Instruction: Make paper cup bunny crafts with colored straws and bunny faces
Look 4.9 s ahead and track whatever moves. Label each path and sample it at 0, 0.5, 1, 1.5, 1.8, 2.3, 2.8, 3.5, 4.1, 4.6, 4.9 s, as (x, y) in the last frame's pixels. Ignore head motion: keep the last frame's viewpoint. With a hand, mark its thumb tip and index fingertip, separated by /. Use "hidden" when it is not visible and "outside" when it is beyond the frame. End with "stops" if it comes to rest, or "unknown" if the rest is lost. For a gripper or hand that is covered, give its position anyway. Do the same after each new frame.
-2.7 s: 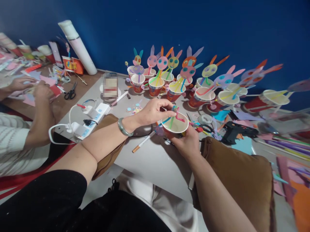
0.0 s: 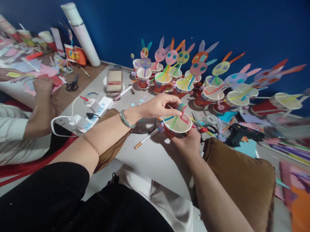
red paper cup with colored straws: (177, 126) (183, 124) (177, 126) (176, 127) (175, 126) (170, 108) (173, 110) (169, 125) (168, 135) stops
yellow glue tube: hidden hidden hidden hidden hidden (187, 133) (187, 133) (197, 114) (195, 130) (190, 130) (201, 126)
left hand: (184, 116)/(181, 112) (189, 111)/(189, 107) (190, 117)/(186, 115) (188, 120)/(187, 114) (188, 117)/(185, 115) (180, 92)/(179, 93) (181, 94)/(182, 95) (178, 116)/(178, 116) (182, 127)/(175, 128) (181, 127)/(178, 131) (181, 130)/(178, 132)
right hand: (165, 129)/(173, 120) (167, 128)/(178, 124) (164, 130)/(173, 121) (164, 131)/(174, 124) (163, 133)/(174, 122) (231, 125)/(207, 120) (262, 130)/(258, 136) (194, 121)/(200, 122) (184, 126)/(188, 122) (185, 127)/(186, 122) (194, 123)/(199, 118)

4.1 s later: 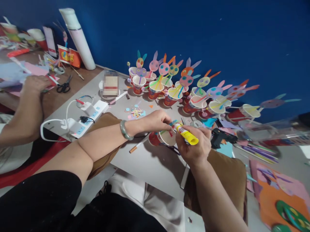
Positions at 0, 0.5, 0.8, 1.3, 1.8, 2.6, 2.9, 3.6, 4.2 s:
yellow glue tube: (186, 134) (181, 134) (190, 130) (180, 135) (179, 136) (184, 138) (192, 133) (187, 132) (183, 136)
right hand: (176, 130)/(180, 126) (176, 131)/(178, 126) (184, 128)/(188, 123) (176, 130)/(176, 128) (174, 132)/(175, 130) (178, 131)/(180, 129) (181, 128)/(186, 126) (179, 128)/(182, 126) (176, 130)/(179, 128)

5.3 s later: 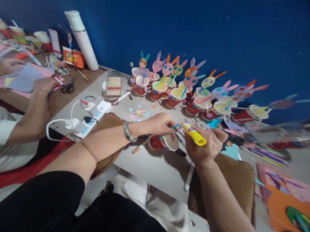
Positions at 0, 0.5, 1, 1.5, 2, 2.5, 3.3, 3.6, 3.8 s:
yellow glue tube: (195, 135) (185, 138) (189, 134) (195, 136) (184, 136) (193, 133) (192, 134) (185, 135) (187, 138)
right hand: (183, 130)/(189, 127) (179, 132)/(182, 129) (181, 130)/(184, 127) (182, 129)/(189, 127) (179, 131)/(182, 129) (183, 128)/(188, 125) (182, 130)/(188, 127) (180, 130)/(183, 128) (180, 132)/(183, 127)

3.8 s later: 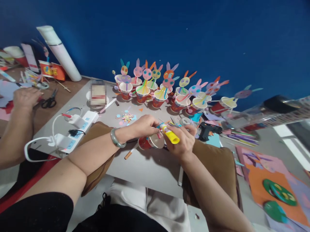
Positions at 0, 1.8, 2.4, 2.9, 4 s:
red paper cup with colored straws: (151, 140) (153, 113) (154, 142) (152, 119) (154, 128)
yellow glue tube: (170, 135) (192, 121) (177, 128) (182, 122) (171, 133)
left hand: (160, 133)/(153, 134) (157, 100)/(154, 102) (162, 133)/(156, 135) (155, 107)/(152, 110) (161, 116)/(155, 118)
right hand: (165, 130)/(166, 126) (185, 118)/(188, 117) (171, 125)/(172, 122) (176, 123)/(180, 125) (169, 136)/(171, 135)

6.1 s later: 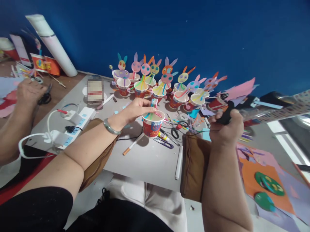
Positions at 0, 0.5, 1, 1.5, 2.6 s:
red paper cup with colored straws: (153, 123) (153, 125) (152, 134) (151, 133) (153, 126)
black hot glue gun: (225, 114) (194, 111) (180, 116) (179, 116) (193, 104)
left hand: (159, 111)/(156, 111) (160, 112)/(158, 112) (161, 120)/(161, 120) (161, 122)/(158, 122) (158, 115)/(158, 114)
right hand: (228, 109)/(229, 114) (190, 117)/(196, 114) (181, 123)/(183, 117) (180, 125)/(185, 118) (195, 109)/(192, 116)

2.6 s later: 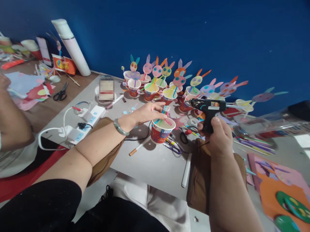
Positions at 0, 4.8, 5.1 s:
black hot glue gun: (209, 110) hidden (187, 124)
left hand: (168, 118)/(168, 117) (166, 119)/(159, 120) (166, 119)/(157, 119)

